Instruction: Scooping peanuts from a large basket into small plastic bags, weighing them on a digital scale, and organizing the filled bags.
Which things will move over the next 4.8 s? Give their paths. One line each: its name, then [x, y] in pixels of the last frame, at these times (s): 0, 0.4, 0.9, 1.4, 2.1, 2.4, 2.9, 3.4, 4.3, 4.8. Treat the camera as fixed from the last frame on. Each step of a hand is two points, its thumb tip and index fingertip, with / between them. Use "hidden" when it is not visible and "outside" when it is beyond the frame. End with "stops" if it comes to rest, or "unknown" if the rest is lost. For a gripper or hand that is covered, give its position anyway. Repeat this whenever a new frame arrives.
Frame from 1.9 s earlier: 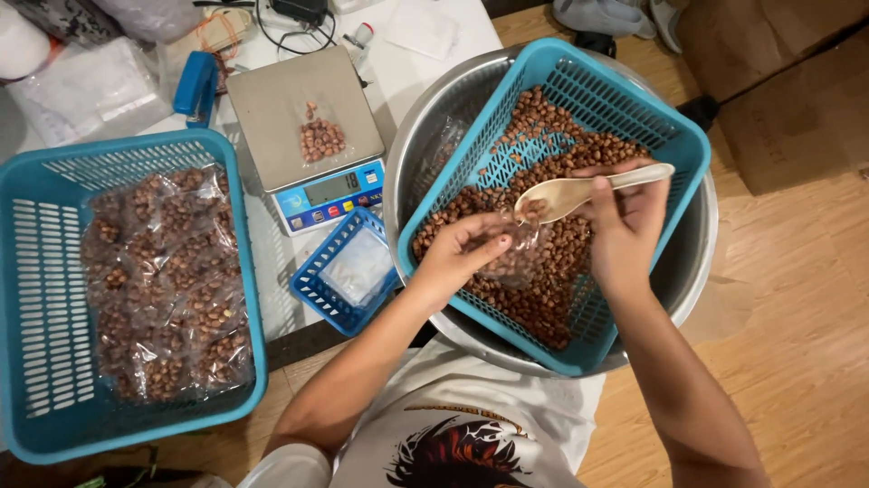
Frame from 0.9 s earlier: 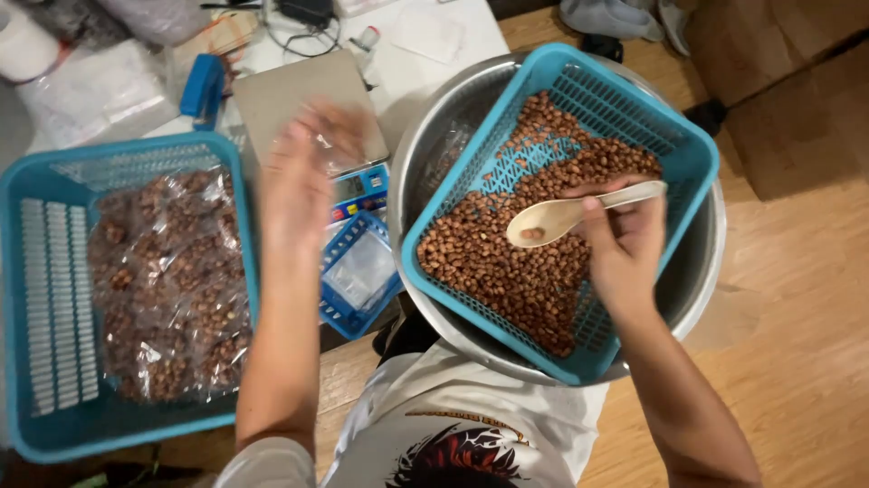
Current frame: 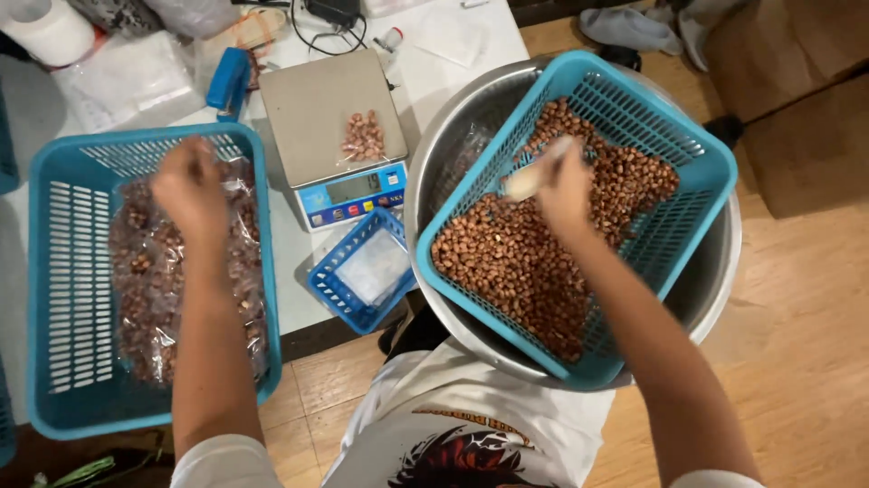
cream plastic spoon: [536, 172] [495, 213] [539, 218] [578, 211] [597, 227] [595, 230] [519, 190] [497, 221] [623, 202] [574, 234]
small clear peanut bag: [361, 137] [361, 137] [361, 137] [361, 137] [338, 123] [168, 122] hidden hidden hidden hidden
small clear peanut bag: hidden [380, 260] [406, 233] [525, 258] [362, 133] [355, 129] [355, 129] [355, 129] [355, 129] [329, 107]
small clear peanut bag: hidden hidden hidden hidden hidden hidden hidden [376, 253] [524, 259] [365, 146]
left hand: [210, 149]/[214, 153] [361, 252]/[362, 236] [418, 228]/[413, 220] [530, 251]/[524, 223] [335, 99]/[327, 89] [167, 106]/[143, 93] [346, 246]/[336, 230] [359, 225]/[369, 224] [513, 236]/[511, 218] [328, 91]/[318, 82]
right hand: [539, 163]/[545, 155] [491, 212]/[499, 202] [551, 202]/[562, 194] [582, 199]/[597, 197] [607, 217]/[626, 211] [604, 220]/[623, 214] [527, 178]/[528, 174] [500, 205]/[510, 198] [637, 191]/[657, 190] [587, 226]/[598, 219]

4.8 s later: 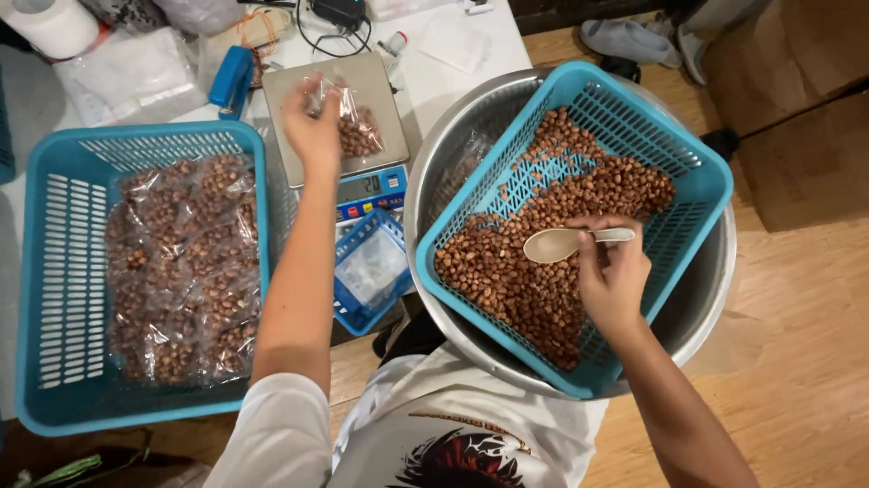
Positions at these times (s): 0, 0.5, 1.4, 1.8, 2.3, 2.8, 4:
cream plastic spoon: [573, 241] [565, 221] [549, 251] [575, 272] [597, 270] [570, 180] [600, 250]
small clear peanut bag: [333, 108] [485, 263] [521, 331] [385, 151] [181, 230] hidden hidden
small clear peanut bag: [358, 133] [358, 133] [358, 133] [358, 133] [98, 301] hidden hidden
left hand: [332, 92]/[322, 83] [458, 222]/[473, 220] [537, 302]/[545, 295] [374, 133]/[385, 137] [190, 224]/[186, 211] [256, 279]/[256, 256] [545, 278]/[541, 245]
right hand: [585, 233]/[597, 227] [580, 209]/[595, 209] [562, 238]/[574, 231] [589, 268]/[604, 265] [605, 261]/[624, 257] [573, 175]/[583, 173] [598, 244]/[611, 247]

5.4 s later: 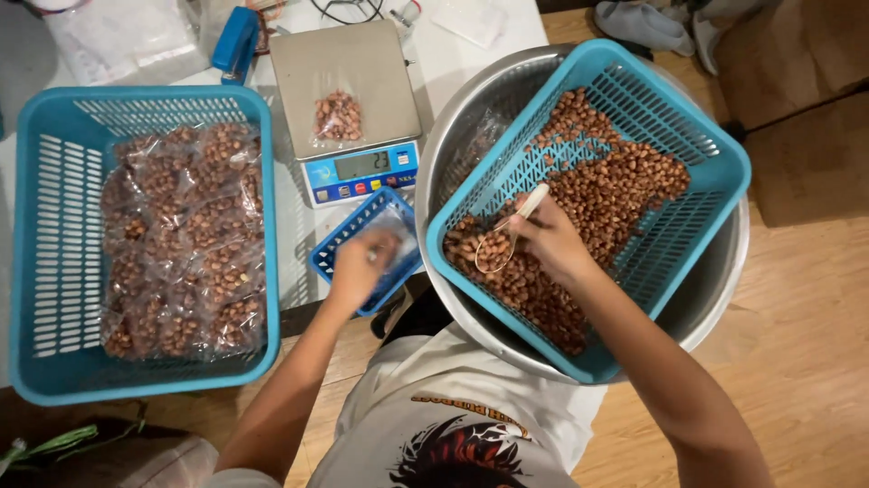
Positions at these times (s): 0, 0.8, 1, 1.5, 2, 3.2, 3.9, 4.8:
cream plastic spoon: [509, 229] [642, 211] [554, 257] [578, 255] [553, 248] [566, 256] [551, 255] [556, 278]
small clear peanut bag: [337, 114] [337, 114] [337, 114] [301, 79] [502, 311] [355, 135] [355, 135] [231, 313]
small clear peanut bag: [388, 240] [537, 254] [416, 161] [347, 120] [347, 120] [326, 82] [513, 323] [347, 127]
left hand: [394, 246]/[397, 244] [541, 231]/[538, 218] [412, 129]/[418, 138] [308, 76]/[280, 45] [493, 278]/[514, 265] [330, 82]/[309, 42] [528, 299]/[544, 288] [265, 299]/[262, 279]
right hand: [510, 220]/[519, 211] [648, 211]/[649, 215] [559, 263]/[558, 250] [585, 246]/[588, 238] [565, 239]/[580, 241] [577, 254]/[589, 254] [567, 245]/[582, 244] [564, 277]/[552, 259]

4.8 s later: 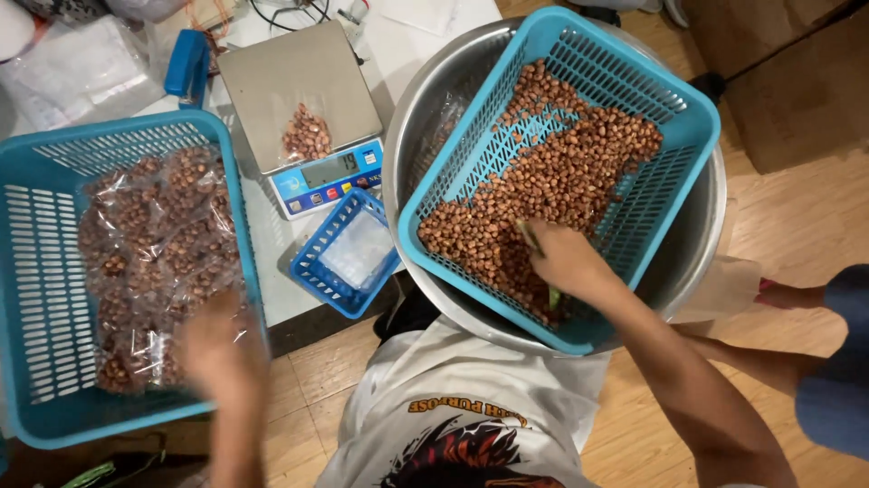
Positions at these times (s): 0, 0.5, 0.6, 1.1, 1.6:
cream plastic spoon: [536, 253] [473, 197] [487, 198] [560, 195] [569, 192]
small clear peanut bag: hidden [368, 233] [368, 229] [509, 231] [428, 209]
left hand: [250, 313]/[242, 295] [369, 240]/[374, 236] [357, 211]/[358, 206] [519, 233]/[513, 199] [423, 187]/[425, 177]
right hand: [544, 251]/[530, 235] [465, 197]/[475, 185] [491, 187]/[500, 179] [557, 179]/[570, 179] [573, 183]/[582, 185]

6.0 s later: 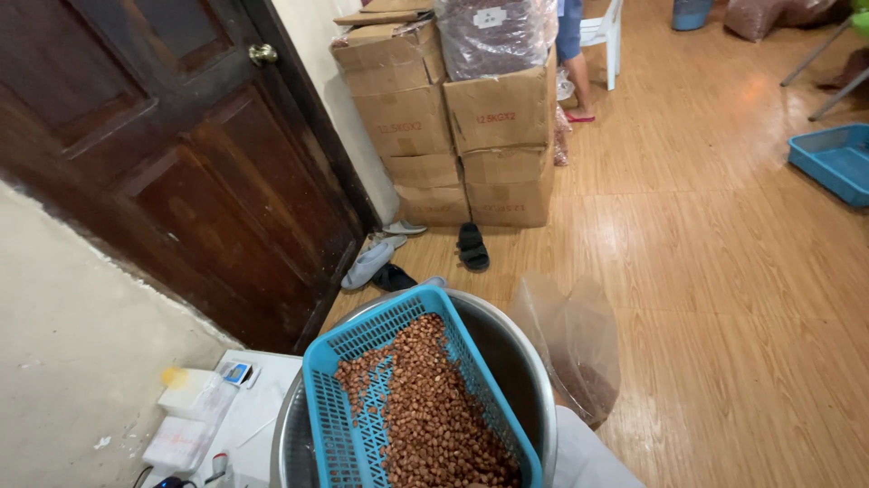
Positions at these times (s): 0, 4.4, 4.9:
cream plastic spoon: hidden [391, 395] [393, 478]

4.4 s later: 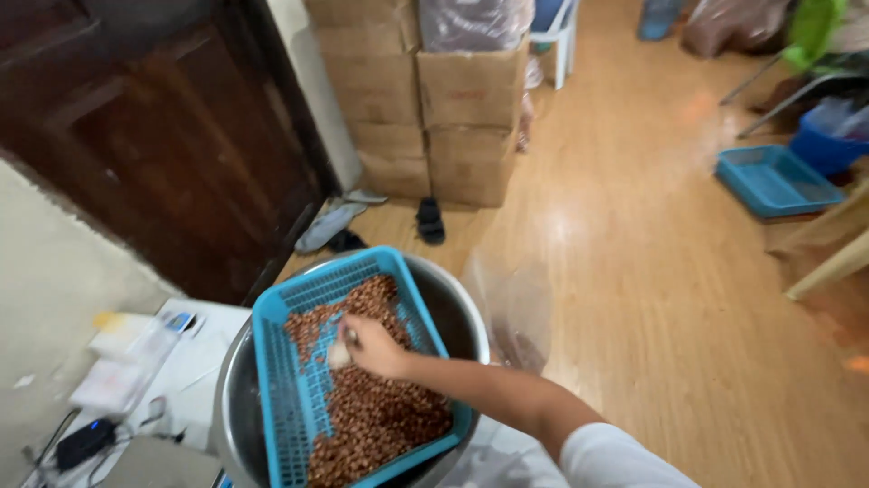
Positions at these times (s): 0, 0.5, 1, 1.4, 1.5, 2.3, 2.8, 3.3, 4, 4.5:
cream plastic spoon: [344, 347] [340, 424] [342, 379] [325, 369] [332, 359] [347, 385] [326, 388] [355, 404] [370, 383] [374, 373]
small clear peanut bag: hidden outside outside outside outside outside [307, 467] [390, 459] outside outside
small clear peanut bag: hidden hidden [301, 463] [338, 413] [343, 413] outside outside outside outside outside
left hand: [214, 479]/[220, 460] outside [288, 468]/[284, 449] [337, 408]/[330, 392] [334, 401]/[332, 387] outside [266, 464]/[282, 446] [351, 443]/[374, 424] outside outside
right hand: [350, 343]/[341, 342] [329, 445]/[327, 441] [338, 370]/[340, 352] [326, 363]/[326, 353] [331, 347]/[334, 335] [345, 371]/[345, 363] [328, 376]/[335, 365] [354, 389]/[358, 379] [374, 374]/[377, 363] [372, 360]/[373, 341]

